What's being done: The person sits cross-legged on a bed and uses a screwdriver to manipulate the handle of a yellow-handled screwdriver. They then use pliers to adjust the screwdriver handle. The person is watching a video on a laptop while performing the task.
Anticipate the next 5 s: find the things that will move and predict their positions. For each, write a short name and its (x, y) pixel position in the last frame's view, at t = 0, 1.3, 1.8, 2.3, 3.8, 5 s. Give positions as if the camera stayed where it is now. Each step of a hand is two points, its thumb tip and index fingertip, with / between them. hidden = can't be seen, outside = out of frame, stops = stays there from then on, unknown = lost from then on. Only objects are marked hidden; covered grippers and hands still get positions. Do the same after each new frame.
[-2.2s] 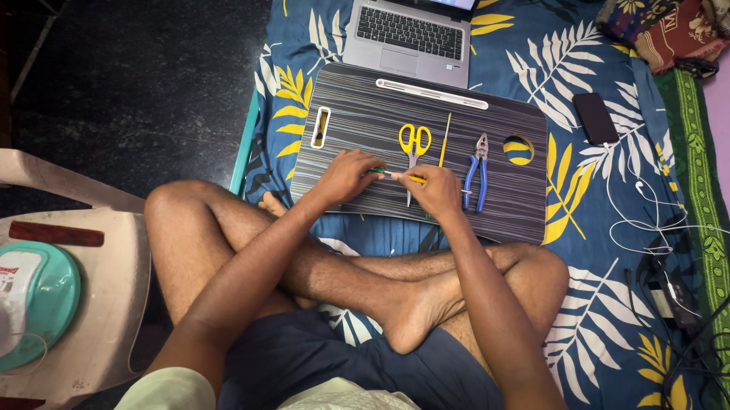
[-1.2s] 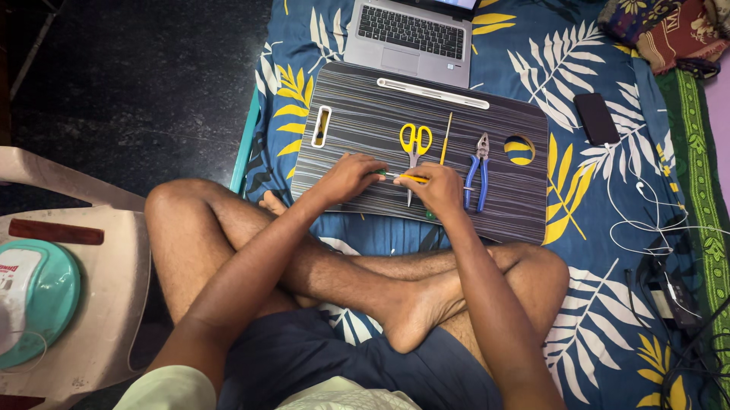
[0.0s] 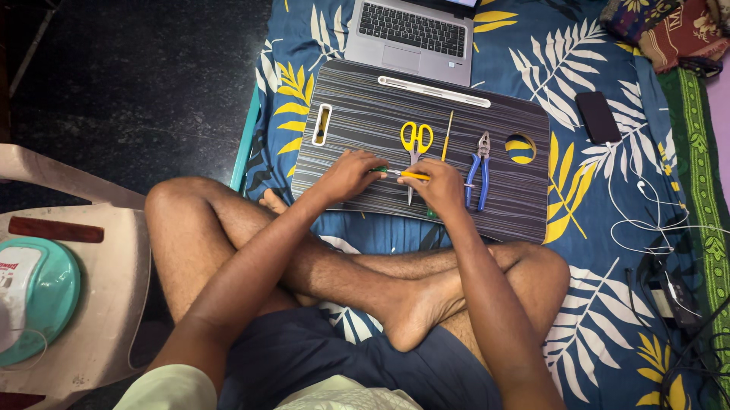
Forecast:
green screwdriver handle: (376, 170) (376, 171) (376, 171) (375, 171) (374, 167) (366, 157)
left hand: (384, 177)/(386, 164) (383, 179)/(384, 166) (384, 178)/(385, 165) (383, 179)/(383, 167) (379, 175)/(382, 162) (374, 164)/(375, 151)

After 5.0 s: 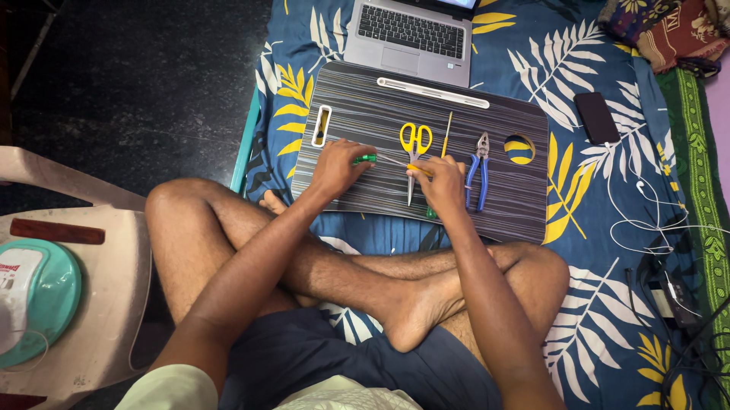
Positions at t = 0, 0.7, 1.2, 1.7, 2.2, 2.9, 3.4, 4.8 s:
yellow-sleeved screwdriver shaft: (419, 170) (418, 164) (420, 161) (447, 150) (446, 140) (440, 143) (431, 143) (433, 150)
left hand: (373, 166)/(374, 152) (369, 165)/(370, 150) (377, 162)/(370, 152) (381, 157)/(373, 146) (378, 154)/(385, 148) (375, 143)/(380, 149) (368, 132)/(378, 143) (381, 163)/(384, 153)
right hand: (406, 172)/(411, 164) (407, 168)/(410, 161) (417, 166)/(420, 164) (469, 138)/(457, 145) (465, 138)/(453, 140) (455, 139)/(443, 141) (445, 141)/(431, 142) (440, 142)/(428, 148)

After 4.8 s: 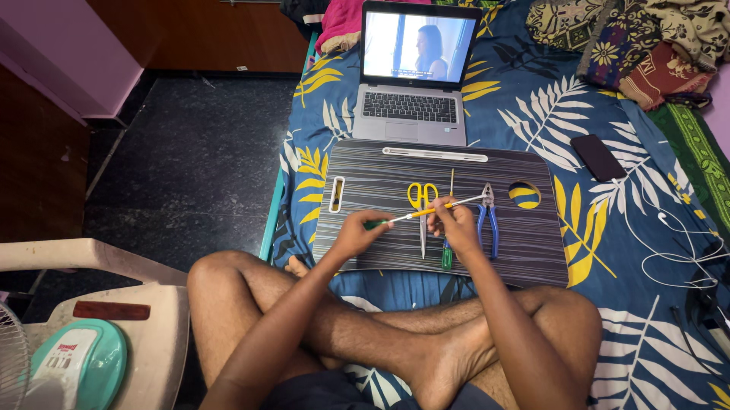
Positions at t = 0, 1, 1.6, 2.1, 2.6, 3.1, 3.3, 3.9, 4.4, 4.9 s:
green screwdriver handle: (373, 224) (377, 227) (379, 228) (384, 231) (376, 224) (365, 228) (377, 237) (365, 237) (355, 213) (370, 235)
yellow-sleeved screwdriver shaft: (433, 210) (435, 209) (435, 209) (430, 212) (456, 202) (437, 204) (417, 203) (402, 206) (388, 230) (386, 221)
left hand: (390, 225)/(392, 217) (393, 233)/(390, 220) (393, 235)/(389, 222) (397, 239)/(396, 228) (382, 210)/(387, 220) (367, 204)/(386, 208) (382, 210)/(399, 221) (383, 215)/(387, 216) (370, 209)/(369, 204) (388, 219)/(396, 215)
right hand: (438, 202)/(430, 208) (443, 198)/(436, 207) (443, 198)/(436, 208) (429, 209)/(424, 212) (459, 192)/(452, 202) (427, 209)/(423, 200) (403, 243)/(395, 217) (448, 200)/(448, 190) (401, 244)/(406, 240) (397, 237)/(397, 246)

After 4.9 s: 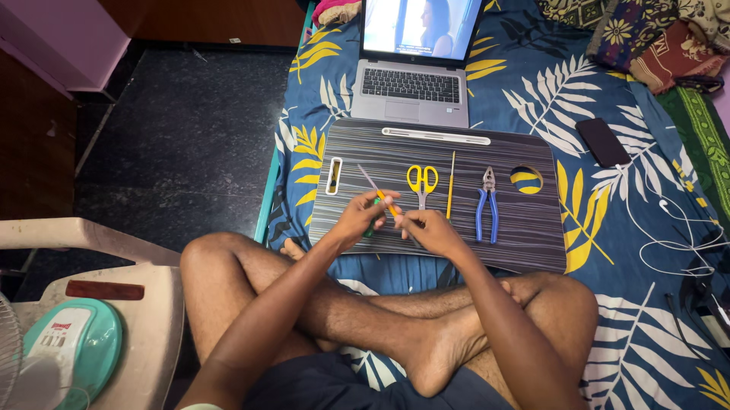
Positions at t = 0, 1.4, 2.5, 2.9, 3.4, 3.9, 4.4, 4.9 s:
green screwdriver handle: (372, 216) (359, 205) (363, 205) (365, 205) (373, 216) (373, 218) stops
yellow-sleeved screwdriver shaft: (388, 203) (366, 211) (371, 215) (380, 203) (445, 186) (425, 192) (414, 203) (408, 202)
blue-handled pliers: (488, 200) (396, 207) (420, 192) (409, 192) stops
yellow-handled scissors: (422, 194) (422, 194) (446, 188) (437, 191) stops
left hand: (391, 200)/(399, 196) (374, 202)/(370, 210) (374, 205)/(377, 209) (382, 204)/(383, 198) (388, 222)/(387, 188) (390, 226)/(388, 189) (392, 229)/(389, 193) (392, 227)/(374, 233)
right hand: (400, 219)/(399, 228) (392, 235)/(402, 194) (410, 211)/(421, 187) (380, 227)/(383, 219) (413, 193)/(409, 190) (397, 205)/(393, 202) (388, 218)/(384, 213) (412, 196)/(408, 198)

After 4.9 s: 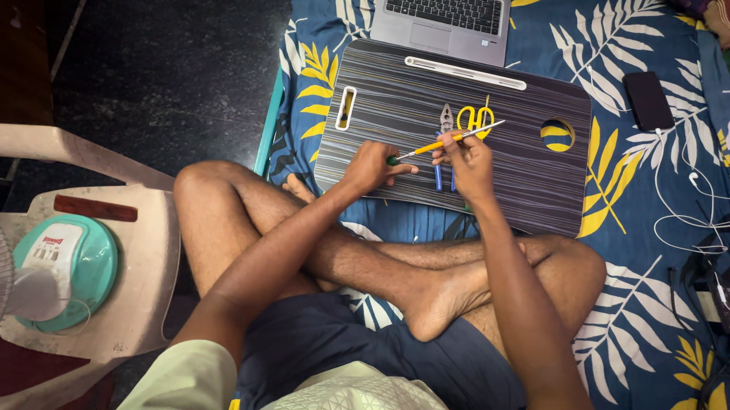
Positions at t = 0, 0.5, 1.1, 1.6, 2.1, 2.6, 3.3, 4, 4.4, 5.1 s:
green screwdriver handle: (391, 161) (390, 160) (398, 161) (389, 168) (382, 175) (376, 180) (380, 157) (381, 150) (383, 151) (386, 167)
yellow-sleeved screwdriver shaft: (440, 143) (424, 151) (429, 149) (392, 122) (384, 127) (366, 120) (381, 119) stops
blue-handled pliers: (446, 139) (446, 139) (446, 139) (446, 139) (448, 132) (444, 136) (429, 142) (429, 142) (427, 141) (429, 132)
yellow-handled scissors: (473, 134) (473, 134) (473, 134) (473, 134) (473, 134) (473, 134) (477, 138) (507, 137) stops
yellow screwdriver with green and blue handle: (484, 117) (484, 117) (484, 117) (484, 117) (484, 117) (484, 117) (487, 141) (517, 135) (505, 160) (505, 160)
left hand: (416, 171)/(393, 174) (410, 163)/(395, 166) (415, 163)/(405, 161) (388, 137)/(377, 139) (378, 146)/(367, 140) (371, 145)/(367, 132) (386, 155)/(379, 137) (383, 155)/(382, 134) (384, 153)/(385, 135) (415, 159)/(413, 151)
right hand: (447, 138)/(439, 138) (428, 149)/(424, 146) (427, 147)/(423, 145) (457, 148)/(461, 146) (426, 170)/(454, 144) (422, 174)/(452, 148) (464, 172)/(477, 152) (478, 163)/(497, 145) (426, 173)/(443, 164) (436, 156)/(435, 166)

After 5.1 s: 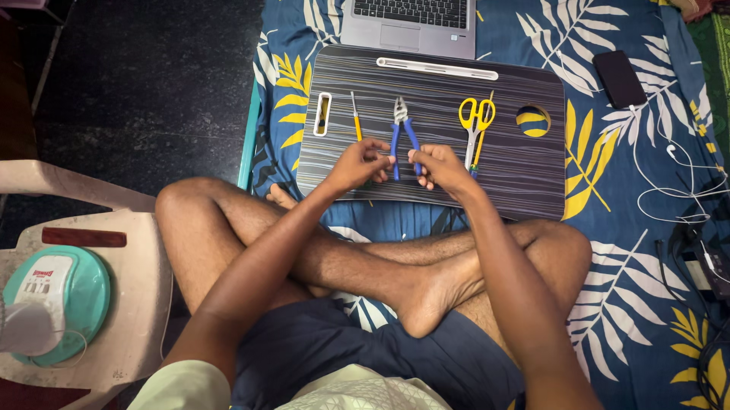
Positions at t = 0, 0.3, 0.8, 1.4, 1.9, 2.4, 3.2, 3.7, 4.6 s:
blue-handled pliers: (403, 131) (402, 110) (410, 108) (410, 116) (412, 119) (409, 119) (409, 123) (407, 125) (403, 117)
left hand: (392, 158)/(390, 151) (391, 157)/(398, 145) (385, 151)/(389, 132) (375, 140)/(376, 119) (387, 156)/(390, 134) (382, 148)/(383, 130) (384, 153)/(387, 133) (386, 156)/(388, 137) (389, 160)/(389, 143)
right hand: (412, 154)/(412, 164) (408, 148)/(402, 150) (409, 149)/(408, 143) (415, 143)/(416, 138) (405, 152)/(407, 145) (407, 148)/(408, 142) (408, 147)/(411, 140) (405, 148)/(409, 141) (400, 153)/(403, 146)

